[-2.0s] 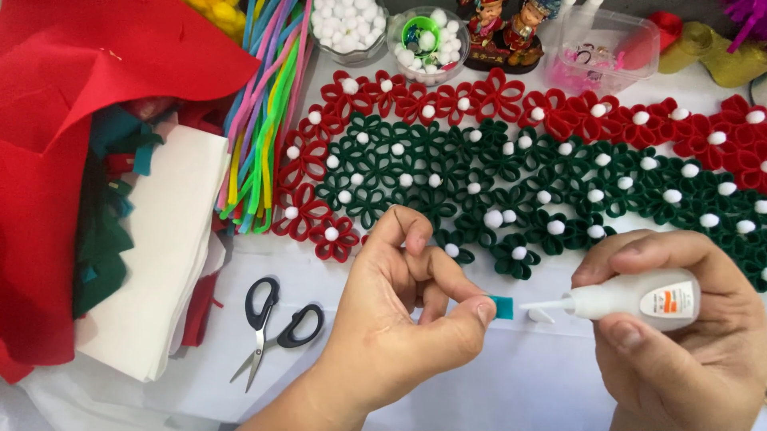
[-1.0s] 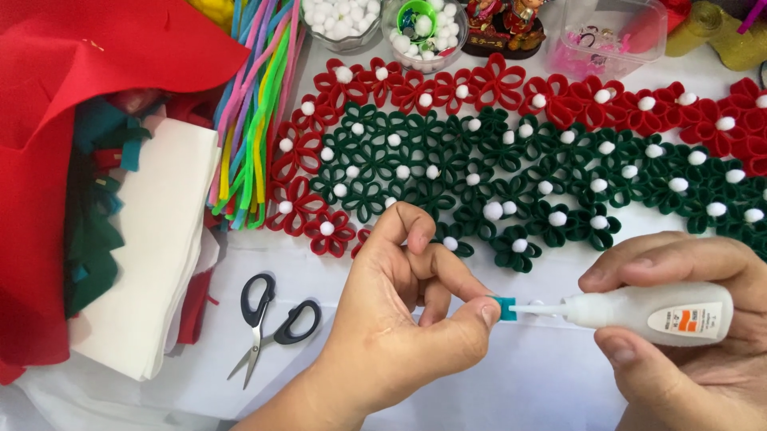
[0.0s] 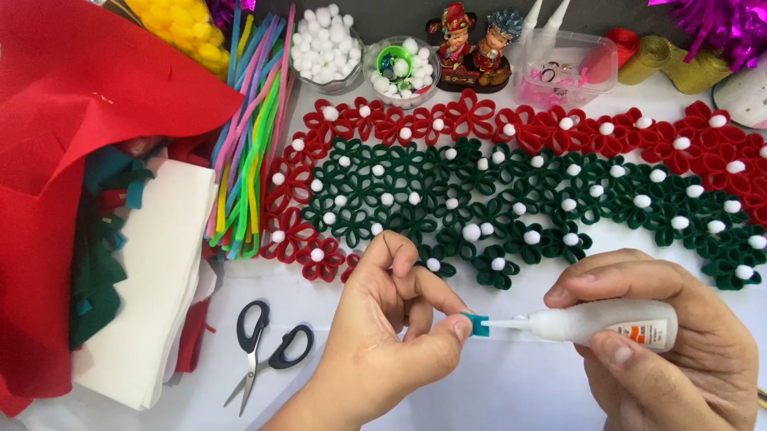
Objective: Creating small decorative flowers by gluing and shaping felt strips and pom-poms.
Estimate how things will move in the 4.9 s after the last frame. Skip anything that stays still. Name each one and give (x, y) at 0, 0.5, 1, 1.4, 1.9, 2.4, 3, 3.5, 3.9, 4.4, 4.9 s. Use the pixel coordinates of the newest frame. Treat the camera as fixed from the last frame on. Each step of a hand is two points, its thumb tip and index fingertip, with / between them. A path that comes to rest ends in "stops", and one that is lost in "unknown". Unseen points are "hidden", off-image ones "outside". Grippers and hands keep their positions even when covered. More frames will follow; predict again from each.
white glue bottle: (605, 323) (607, 325) (606, 325) (607, 327) (609, 330) (624, 314) (620, 309) (622, 308) (620, 308) (621, 310) (561, 282)
teal felt strip: (477, 324) (478, 324) (478, 324) (477, 324) (477, 325) (481, 326) (487, 332) (488, 332) (488, 332) (487, 332) (477, 340)
right hand: (607, 348)/(589, 289) (608, 349)/(590, 289) (610, 352)/(593, 292) (611, 350)/(592, 300) (614, 353)/(592, 303) (636, 334)/(622, 278) (636, 324)/(622, 269) (635, 325)/(626, 269) (637, 322)/(627, 269) (639, 322)/(629, 270) (585, 275)/(538, 225)

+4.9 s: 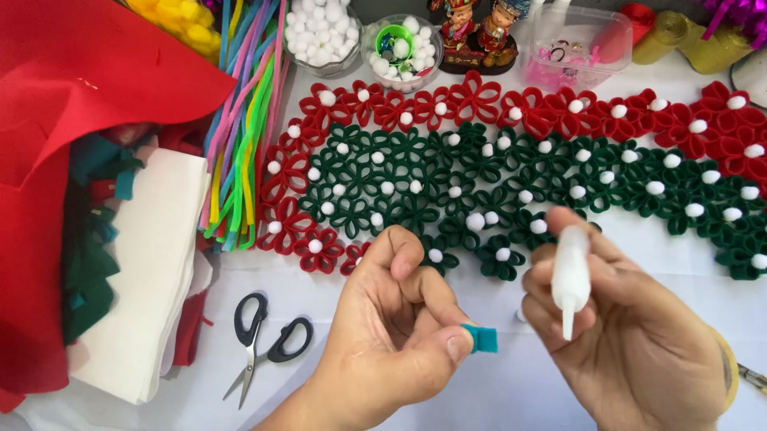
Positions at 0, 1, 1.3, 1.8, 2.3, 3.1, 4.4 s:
white glue bottle: (570, 278) (561, 308) (561, 308) (637, 377) (608, 380) (619, 384) (580, 305)
teal felt strip: (482, 339) (481, 340) (480, 339) (473, 339) (469, 342) (464, 342) (473, 312)
left hand: (455, 343)/(409, 284) (454, 343)/(408, 284) (453, 341)/(408, 285) (448, 342)/(405, 286) (445, 343)/(404, 288) (444, 342)/(401, 288) (451, 322)/(392, 284)
right hand: (597, 271)/(547, 218) (581, 285)/(513, 236) (582, 287)/(516, 237) (625, 369)/(650, 352) (561, 384)/(638, 401) (614, 423)/(641, 366) (602, 313)/(577, 281)

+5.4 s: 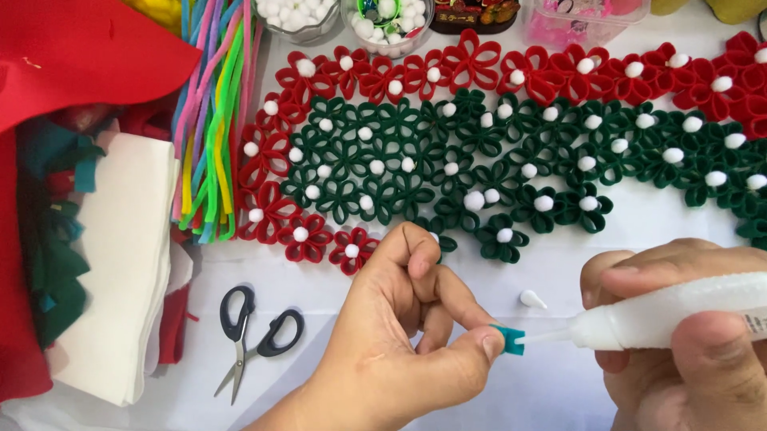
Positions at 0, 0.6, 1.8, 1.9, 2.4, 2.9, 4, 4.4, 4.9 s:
white glue bottle: (665, 316) (672, 322) (668, 323) (668, 324) (667, 327) (668, 323) outside outside (554, 415)
teal felt strip: (511, 339) (511, 340) (507, 337) (508, 338) (507, 338) (506, 337) (433, 254) (444, 265) (439, 296)
left hand: (480, 342)/(424, 284) (483, 345)/(426, 286) (480, 343)/(424, 285) (481, 344)/(424, 286) (480, 344)/(424, 286) (478, 342)/(422, 284) (411, 260)/(369, 242) (419, 264)/(382, 243) (442, 314)/(437, 294)
right hand: (727, 312)/(636, 284) (723, 324)/(630, 283) (710, 322)/(632, 286) (711, 331)/(634, 287) (719, 335)/(628, 291) (709, 327)/(636, 287) outside outside outside

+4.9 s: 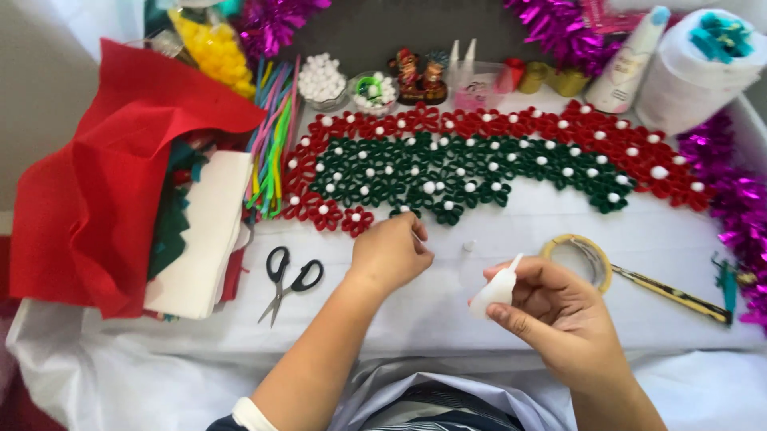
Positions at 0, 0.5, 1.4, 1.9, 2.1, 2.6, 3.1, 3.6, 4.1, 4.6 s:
white glue bottle: (496, 292) (455, 307) (453, 336) (471, 370) (440, 317) (415, 295) stops
teal felt strip: (418, 229) (417, 255) stops
black-handled scissors: (284, 287) (284, 287) (284, 287) (284, 287) (284, 287) (284, 287) (307, 287) (335, 287) (471, 356) (478, 311)
yellow utility knife: (671, 293) (671, 293) (671, 293) (671, 293) (671, 293) (671, 293) (671, 293) (664, 288) (636, 264) (636, 264)
left hand: (423, 256)/(418, 243) (416, 303)/(429, 278) (448, 344)/(461, 332) (469, 366)/(483, 346) (441, 322)/(448, 304) (416, 311)/(413, 266) (334, 295)/(312, 271) (354, 306)/(347, 273) (461, 400)/(466, 406) (420, 302)/(414, 285)
right hand: (500, 320)/(505, 275) (457, 326)/(442, 300) (452, 360)/(438, 326) (459, 362)/(451, 332) (456, 338)/(446, 288) (457, 306)/(448, 284) (478, 298)/(478, 287) (668, 296)/(676, 277) (494, 358)/(451, 366) (487, 339)/(476, 305)

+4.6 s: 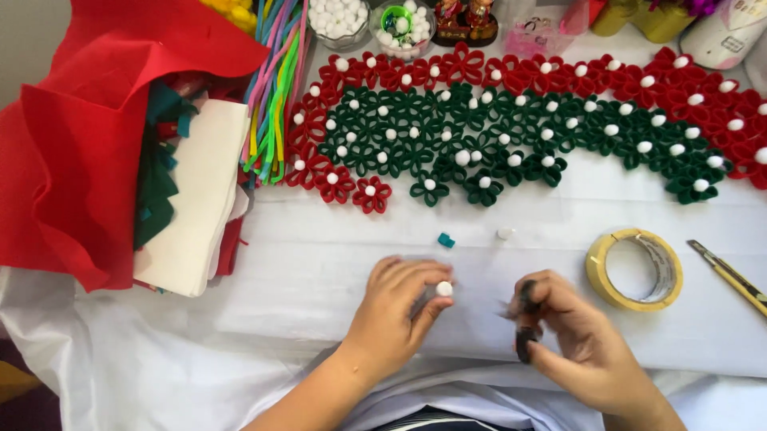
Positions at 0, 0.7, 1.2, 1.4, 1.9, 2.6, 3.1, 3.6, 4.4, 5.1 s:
white glue bottle: (441, 290) (473, 346) (476, 345) (473, 339) (468, 332) (469, 371) (465, 386) (472, 390) (567, 270) (549, 254)
teal felt strip: (446, 241) (446, 241) (446, 241) (446, 241) (446, 241) (446, 241) (446, 241) (446, 241) (448, 237) (500, 335)
black-handled scissors: (523, 317) (519, 344) (509, 344) (503, 340) (495, 336) (526, 294) (530, 295) (536, 280) (533, 288) (533, 288)
left hand: (454, 303)/(447, 281) (487, 355)/(481, 339) (491, 355)/(485, 343) (490, 351)/(484, 340) (481, 346)/(476, 332) (462, 374)/(494, 370) (459, 390)/(489, 390) (472, 402)/(488, 390) (444, 249)/(457, 218) (498, 354)/(503, 328)
right hand: (529, 350)/(520, 308) (485, 413)/(539, 364) (468, 400)/(513, 368) (461, 390)/(502, 367) (460, 378)/(498, 367) (538, 319)/(548, 289) (548, 319)/(551, 286) (559, 309)/(561, 296) (557, 287)/(573, 252) (550, 283)/(604, 254)

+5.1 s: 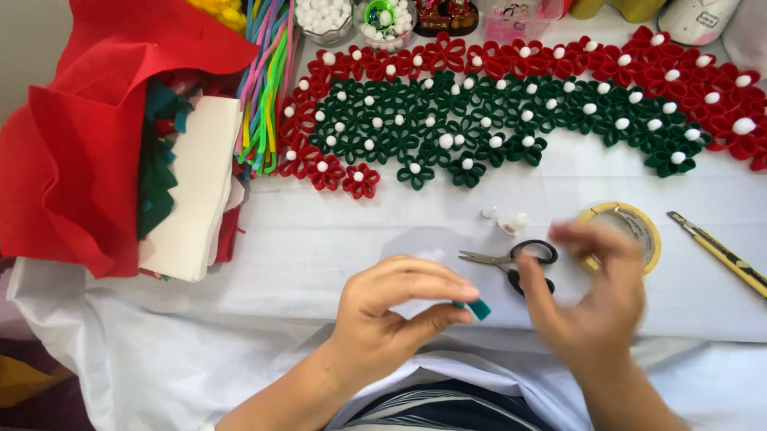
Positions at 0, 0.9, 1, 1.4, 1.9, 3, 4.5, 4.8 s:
teal felt strip: (476, 308) (500, 345) (502, 347) (506, 347) (509, 365) (490, 372) (472, 371) (478, 363)
left hand: (468, 322)/(470, 296) (465, 347)/(475, 320) (466, 352)/(478, 321) (470, 352)/(485, 320) (476, 355)/(457, 309) (480, 383)/(463, 304) (473, 407)/(449, 265) (484, 404)/(447, 286)
right hand: (526, 259)/(574, 227) (502, 358)/(509, 335) (504, 358)/(512, 338) (509, 356)/(514, 337) (501, 372)/(505, 353) (490, 380)/(493, 360) (475, 387)/(462, 374) (474, 374)/(469, 368)

